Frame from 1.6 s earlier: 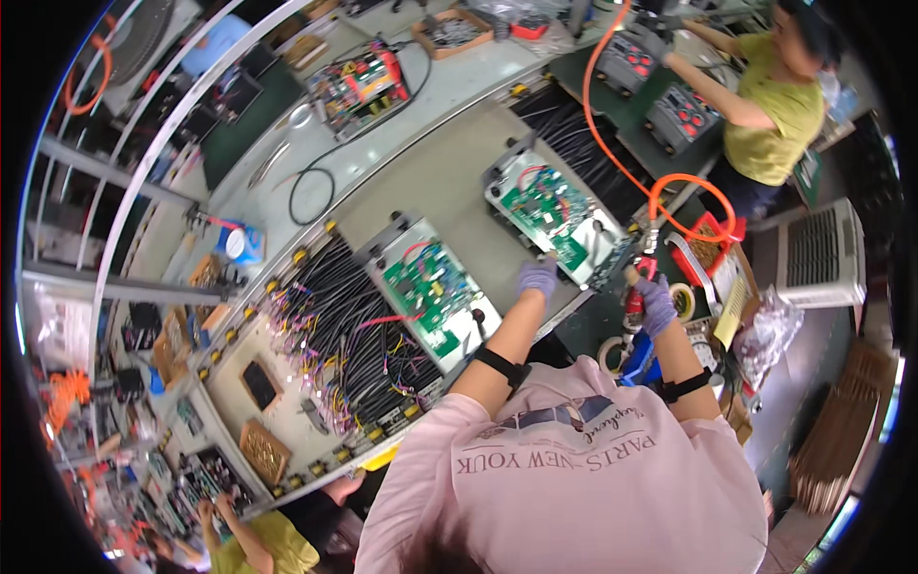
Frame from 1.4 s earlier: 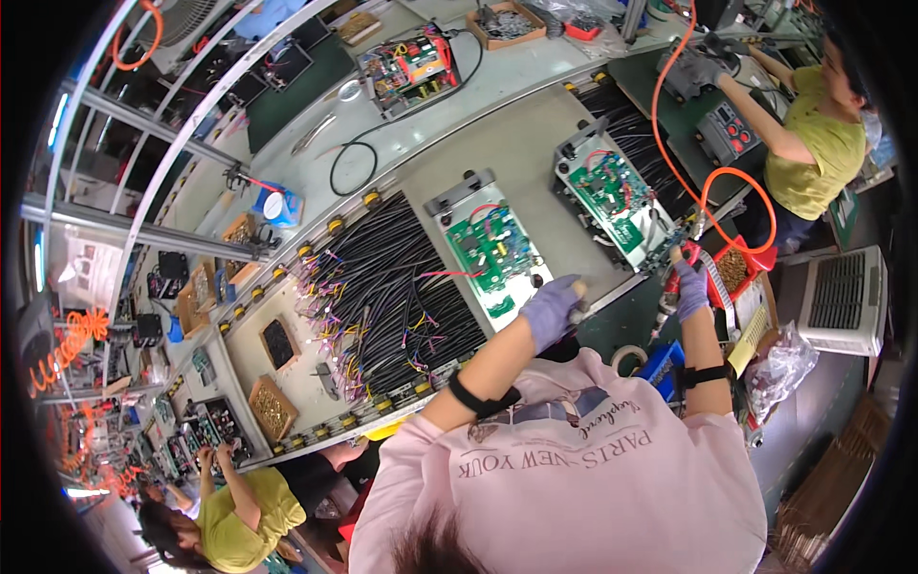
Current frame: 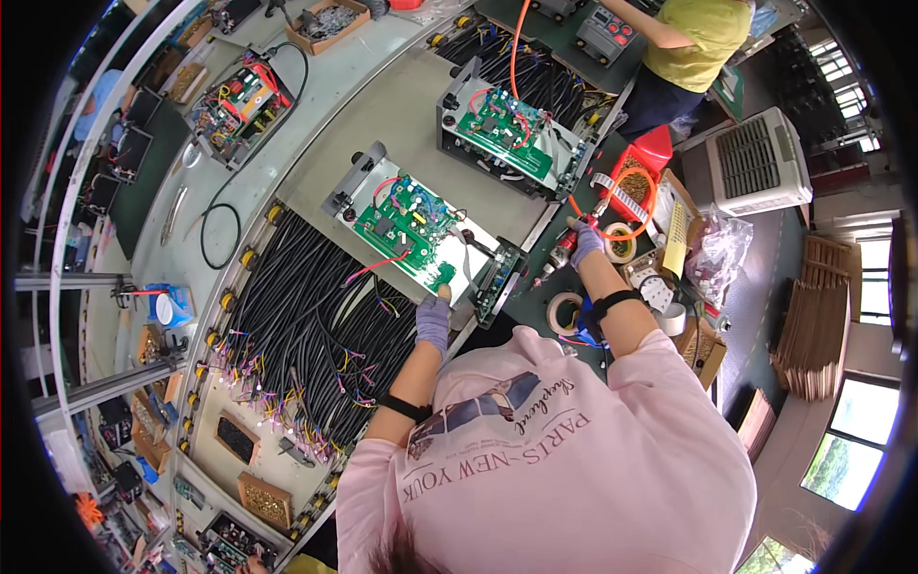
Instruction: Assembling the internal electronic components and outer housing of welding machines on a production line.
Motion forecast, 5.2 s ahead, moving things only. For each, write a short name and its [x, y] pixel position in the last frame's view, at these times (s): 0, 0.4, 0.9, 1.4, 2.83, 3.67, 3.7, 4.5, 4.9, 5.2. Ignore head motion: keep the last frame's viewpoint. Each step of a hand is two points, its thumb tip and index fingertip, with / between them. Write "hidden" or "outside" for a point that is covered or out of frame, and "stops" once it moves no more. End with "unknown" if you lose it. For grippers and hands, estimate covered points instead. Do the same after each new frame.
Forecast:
red pneumatic screwdriver: [564, 250] [553, 238] [576, 198] [600, 152] [600, 152] [600, 152] [600, 152] [600, 152] hidden hidden
grey welding machine with red-knob panel: [514, 135] [514, 135] [512, 121] [495, 148] [438, 80] [426, 95] [425, 97] [444, 136] [452, 153] [456, 159]
open welding machine chassis: [423, 234] [416, 253] [403, 280] [370, 290] [287, 249] [297, 220] stops
left hand: [445, 287]/[447, 298] [438, 302]/[439, 300] [426, 325]/[432, 324] [386, 331]/[398, 327] [220, 269]/[236, 271] [339, 261]/[358, 266] [347, 246]/[364, 253] [448, 174]/[427, 179] [464, 157]/[452, 165] [397, 196]/[396, 201]
right hand: [568, 221]/[577, 222] [549, 222]/[560, 217] [567, 169]/[564, 165] [550, 225]/[523, 192] [444, 105]/[429, 112] [439, 118]/[455, 123] [438, 116]/[456, 116] [482, 125]/[475, 122] [478, 125]/[470, 132] [472, 95]/[469, 101]

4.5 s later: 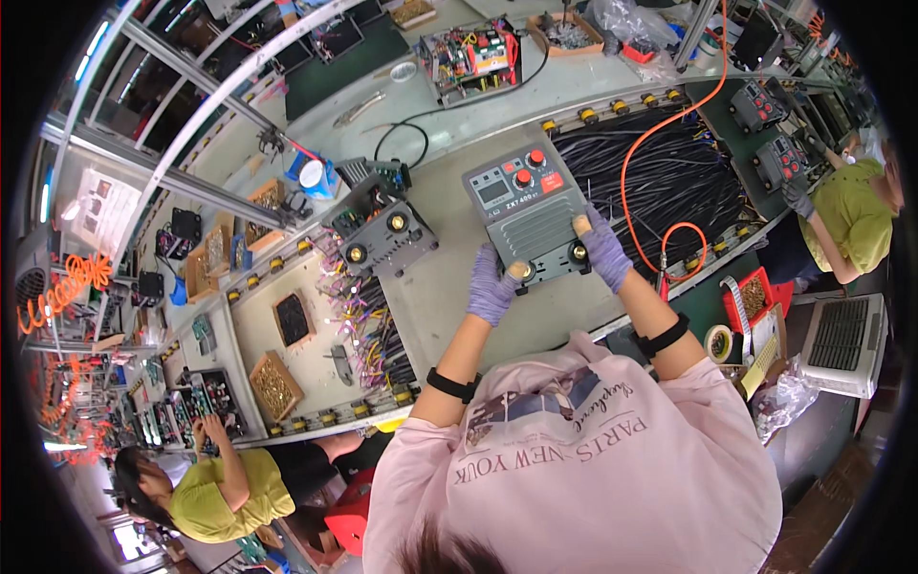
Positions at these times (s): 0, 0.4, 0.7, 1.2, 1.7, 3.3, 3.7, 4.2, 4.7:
grey welding machine with red-knob panel: [531, 215] [528, 235] [533, 239] [542, 240] [541, 235] [514, 228] [532, 220] [535, 225] [541, 271]
left hand: [514, 252]/[502, 243] [530, 248]/[520, 247] [464, 249]/[467, 249] [474, 209]/[484, 226] [479, 203]/[481, 222] [516, 250]/[475, 216] [524, 252]/[486, 223] [530, 250]/[489, 230] [489, 257]/[489, 254]
right hand: [574, 218]/[579, 206] [569, 218]/[562, 217] [580, 184]/[579, 185] [515, 168]/[537, 161] [524, 162]/[524, 162] [646, 188]/[668, 187] [567, 177]/[568, 178] [563, 184]/[569, 183] [574, 291]/[572, 274]

